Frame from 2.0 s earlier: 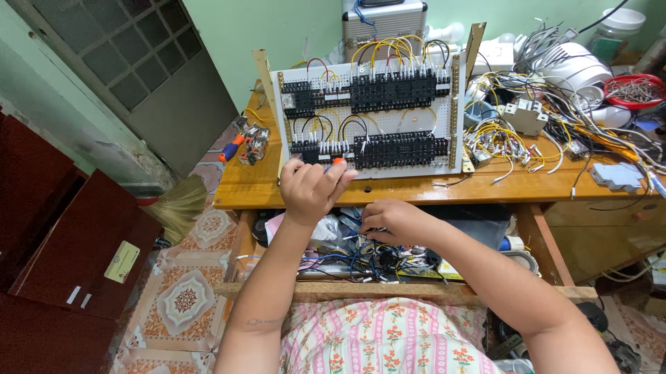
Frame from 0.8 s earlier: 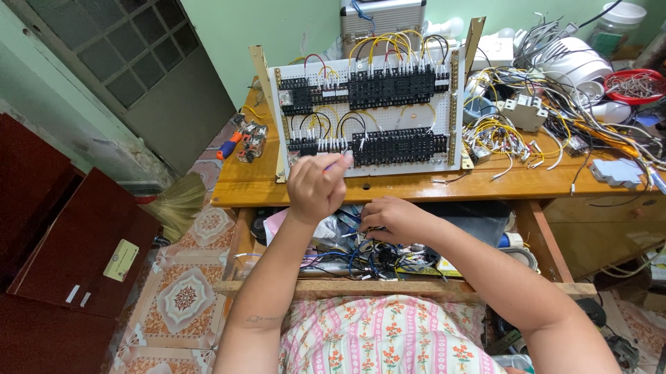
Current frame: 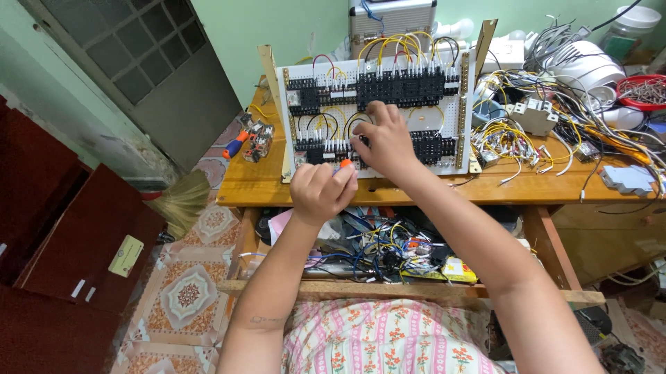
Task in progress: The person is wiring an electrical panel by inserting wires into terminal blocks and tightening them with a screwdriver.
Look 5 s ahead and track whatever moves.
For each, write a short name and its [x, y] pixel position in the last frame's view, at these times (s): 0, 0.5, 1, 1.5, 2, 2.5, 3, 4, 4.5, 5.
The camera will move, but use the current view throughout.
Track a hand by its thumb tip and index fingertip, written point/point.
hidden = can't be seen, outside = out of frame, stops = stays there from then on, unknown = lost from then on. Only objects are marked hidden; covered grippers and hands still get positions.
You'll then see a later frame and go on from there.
orange and blue screwdriver: [341, 167] [346, 173] [342, 171] [344, 176] [339, 169] [343, 168] [346, 169] [345, 181] [342, 182] [350, 180]
short yellow jumper wire: [361, 115] [358, 118] [364, 162] [357, 242] stops
left hand: [354, 176]/[354, 167] [352, 176]/[352, 162] [347, 173]/[347, 158] [348, 172]/[351, 164] [344, 172]/[342, 172] [349, 174]/[348, 173] [350, 175]/[353, 156] [355, 190]/[341, 178] [350, 186]/[338, 180] [357, 180]/[348, 172]
right hand: [354, 140]/[359, 133] [351, 134]/[358, 137] [376, 188]/[382, 191] [362, 233]/[369, 225] [353, 144]/[355, 142] [351, 140]/[354, 140] stops

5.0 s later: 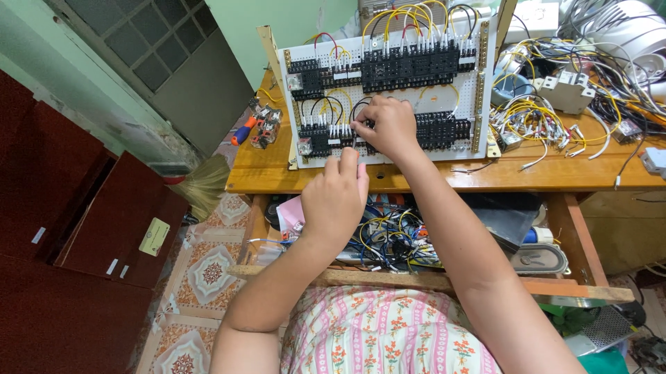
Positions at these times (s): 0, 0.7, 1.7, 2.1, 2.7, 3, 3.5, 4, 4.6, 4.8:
orange and blue screwdriver: [354, 166] [337, 167] [343, 159] [341, 164] [338, 163] [338, 157] [342, 160] [340, 161] stops
short black jumper wire: [362, 103] [362, 103] [362, 103] [356, 112] [353, 121] stops
left hand: [362, 167]/[352, 159] [342, 171]/[331, 163] [346, 164]/[341, 161] [345, 173]/[341, 171] [342, 169]/[337, 167] [344, 158]/[331, 154] [350, 171]/[340, 159] [353, 173]/[335, 151] [342, 170]/[324, 142] [346, 164]/[323, 144]
right hand: [356, 124]/[362, 123] [366, 110]/[368, 113] [367, 148]/[374, 144] [357, 124]/[356, 104] [359, 122]/[361, 113] stops

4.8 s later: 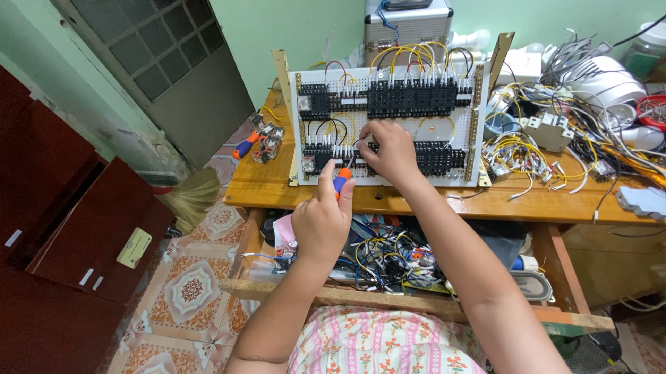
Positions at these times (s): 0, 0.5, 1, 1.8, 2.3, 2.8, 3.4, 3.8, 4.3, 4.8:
orange and blue screwdriver: [341, 180] [338, 182] [341, 182] [360, 179] [384, 187] [384, 184] [378, 183] [363, 183] [344, 172] [337, 167]
short black jumper wire: [359, 140] [361, 138] [368, 173] hidden hidden hidden hidden hidden hidden hidden
short yellow jumper wire: [438, 117] [438, 117] [438, 117] [438, 117] [438, 117] [438, 117] [438, 117] [438, 140] [379, 220] hidden
left hand: [352, 184]/[330, 163] [348, 187]/[321, 154] [345, 191]/[335, 161] [359, 189]/[346, 168] [389, 193]/[382, 175] [385, 190]/[379, 174] [380, 189]/[373, 172] [368, 192]/[358, 180] [342, 179]/[328, 169] [325, 166]/[322, 154]
right hand: [361, 145]/[363, 138] [366, 137]/[363, 133] [373, 175]/[369, 175] [471, 147]/[497, 126] [466, 153]/[471, 141] [430, 162]/[440, 136] [440, 164]/[450, 137] [435, 173]/[440, 163] [400, 225]/[394, 224] [403, 218]/[401, 221]

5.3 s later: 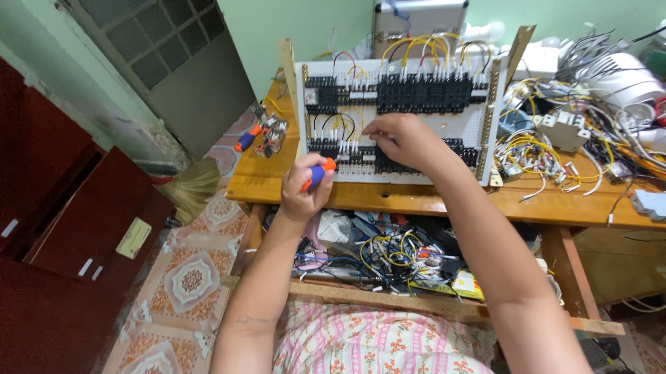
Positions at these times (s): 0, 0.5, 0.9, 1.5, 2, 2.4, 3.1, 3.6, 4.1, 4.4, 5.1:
orange and blue screwdriver: [319, 173] [325, 175] [334, 175] [343, 171] [335, 169] [339, 172] [334, 176] [340, 173] [337, 174] [337, 176] [325, 179]
short yellow jumper wire: [357, 112] [357, 112] [355, 118] [355, 128] [355, 132] [357, 130] [359, 119] [360, 117] [361, 114] stops
left hand: [332, 172]/[320, 177] [337, 174]/[322, 178] [346, 175]/[335, 180] [353, 183]/[354, 175] [339, 183]/[352, 165] [351, 193]/[347, 174] [346, 183]/[335, 184] [352, 180]/[343, 180] [352, 196]/[335, 160] [351, 187]/[354, 176] [332, 181]/[323, 184]
right hand: [377, 137]/[366, 136] [359, 142]/[355, 135] [360, 144]/[358, 137] [358, 141]/[357, 136] [359, 142]/[356, 133] [357, 142]/[355, 126] [362, 136]/[357, 135] [354, 137]/[359, 139] [353, 137]/[358, 139] [355, 137]/[359, 139] [362, 127]/[365, 129]

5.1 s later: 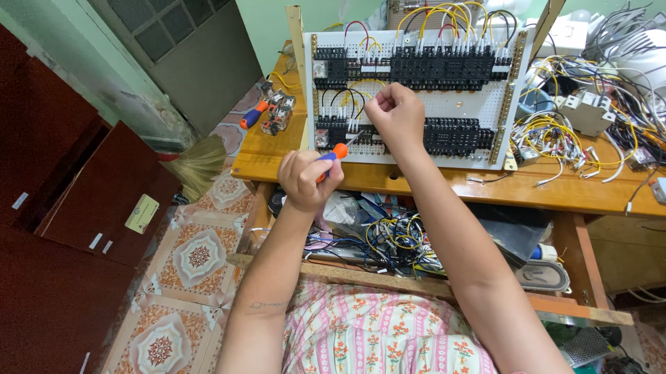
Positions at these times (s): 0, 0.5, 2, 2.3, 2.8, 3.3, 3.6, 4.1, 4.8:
short yellow jumper wire: [376, 90] [370, 101] [366, 101] stops
left hand: [339, 161]/[329, 163] [348, 156]/[341, 156] [340, 153]/[340, 153] [343, 162]/[347, 151] [340, 150]/[333, 134] [338, 152]/[326, 154] [335, 148]/[326, 152] [342, 163]/[342, 156] [333, 153]/[334, 156]
right hand: [371, 104]/[374, 106] [367, 116]/[369, 101] [355, 123]/[362, 84] stops

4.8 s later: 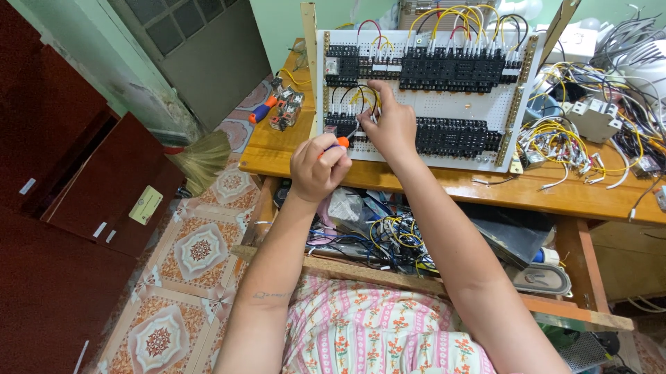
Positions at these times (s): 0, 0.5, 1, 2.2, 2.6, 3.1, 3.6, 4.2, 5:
orange and blue screwdriver: [336, 148] [344, 145] [331, 147] [349, 130] [348, 136] [343, 143] [331, 143] [338, 139] [340, 126]
left hand: [343, 149]/[344, 151] [354, 157]/[355, 148] [336, 156]/[329, 158] [357, 142]/[365, 132] [355, 135]/[354, 120] [356, 144]/[351, 139] [338, 140]/[333, 143] [351, 132]/[342, 125] [341, 126]/[341, 103]
right hand: [361, 118]/[371, 85] [360, 120]/[371, 86] [371, 103]/[374, 86] [363, 106]/[370, 92] [353, 110]/[360, 108] [356, 106]/[363, 104] stops

